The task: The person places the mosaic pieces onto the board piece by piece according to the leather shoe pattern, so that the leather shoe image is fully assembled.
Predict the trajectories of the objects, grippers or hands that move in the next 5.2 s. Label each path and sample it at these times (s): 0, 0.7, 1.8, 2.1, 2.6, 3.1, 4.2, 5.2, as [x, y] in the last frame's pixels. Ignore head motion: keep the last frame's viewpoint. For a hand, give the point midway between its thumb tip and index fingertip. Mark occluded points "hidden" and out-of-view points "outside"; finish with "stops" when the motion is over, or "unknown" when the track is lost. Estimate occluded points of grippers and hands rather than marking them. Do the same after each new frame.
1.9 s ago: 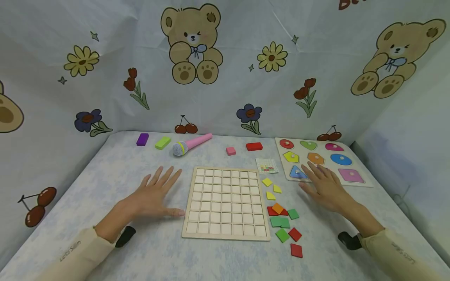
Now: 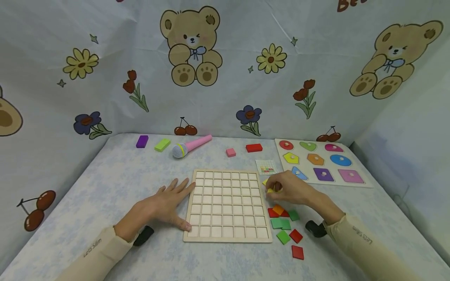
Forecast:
yellow quarter-circle mosaic tile: [270, 191] [239, 190] [206, 200] stops
yellow quarter-circle mosaic tile: [278, 191] [278, 191] [278, 191] [278, 191] hidden hidden [270, 189] [228, 198]
right hand: [269, 194] [242, 192] [211, 202] [213, 207] [232, 196] [274, 189] [273, 193] [229, 201]

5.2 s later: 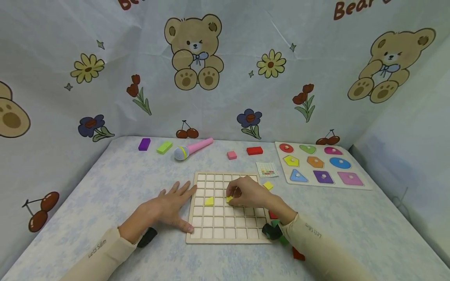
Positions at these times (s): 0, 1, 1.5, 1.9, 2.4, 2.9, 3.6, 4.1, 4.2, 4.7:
yellow square mosaic tile: [268, 185] [268, 185] [268, 185] [269, 187] [267, 187] [253, 190] [219, 211] stops
right hand: [231, 202] [246, 196] [271, 187] [272, 189] [271, 190] [255, 193] [222, 214] stops

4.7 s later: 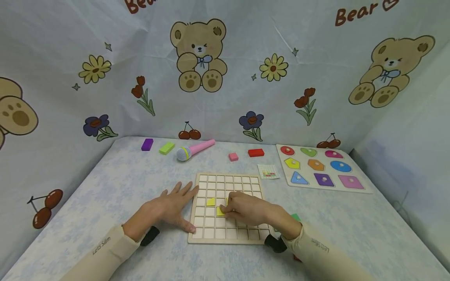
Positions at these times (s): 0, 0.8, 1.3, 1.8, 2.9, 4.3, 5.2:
orange square mosaic tile: hidden hidden hidden [280, 212] [237, 204] [208, 212] [210, 211]
right hand: [226, 216] [227, 210] [265, 206] [280, 215] [240, 206] [215, 219] [251, 205]

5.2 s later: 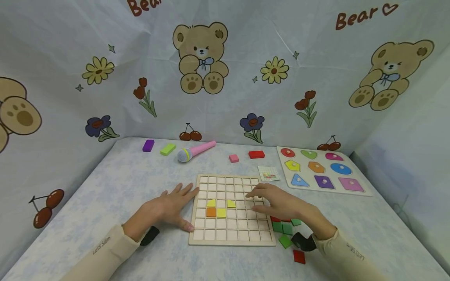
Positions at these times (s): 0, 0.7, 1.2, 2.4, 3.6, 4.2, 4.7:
green square mosaic tile: [296, 222] [295, 220] [296, 220] [243, 214] [211, 223] stops
right hand: [251, 206] [293, 223] [296, 224] [244, 218] [214, 227] stops

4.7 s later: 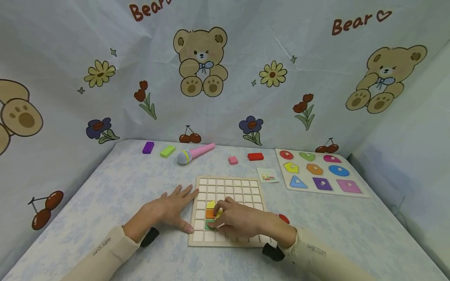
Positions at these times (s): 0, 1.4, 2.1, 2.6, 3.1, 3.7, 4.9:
red square mosaic tile: [274, 219] [274, 219] [275, 219] [271, 211] [225, 218] [221, 224] [221, 224]
right hand: [216, 230] [283, 219] [277, 220] [271, 212] [229, 217] [225, 227] [295, 234]

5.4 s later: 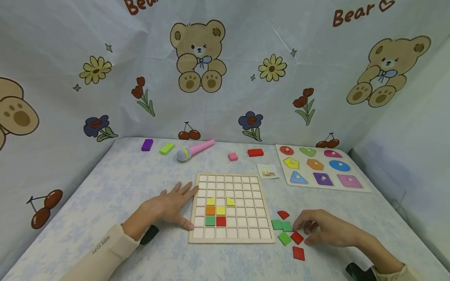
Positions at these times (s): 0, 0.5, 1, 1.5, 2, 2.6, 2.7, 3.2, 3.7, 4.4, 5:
red square mosaic tile: [297, 237] [296, 233] [263, 217] [236, 218] [232, 221] stops
bright green square mosaic tile: [285, 238] [285, 238] [285, 238] [285, 238] [285, 238] [285, 238] [285, 238] [286, 238] [284, 235] [254, 221] [243, 222]
right hand: [301, 238] [301, 235] [270, 218] [243, 221] [238, 223] [269, 223] [274, 226] [287, 240] [286, 239] [256, 223] [246, 226]

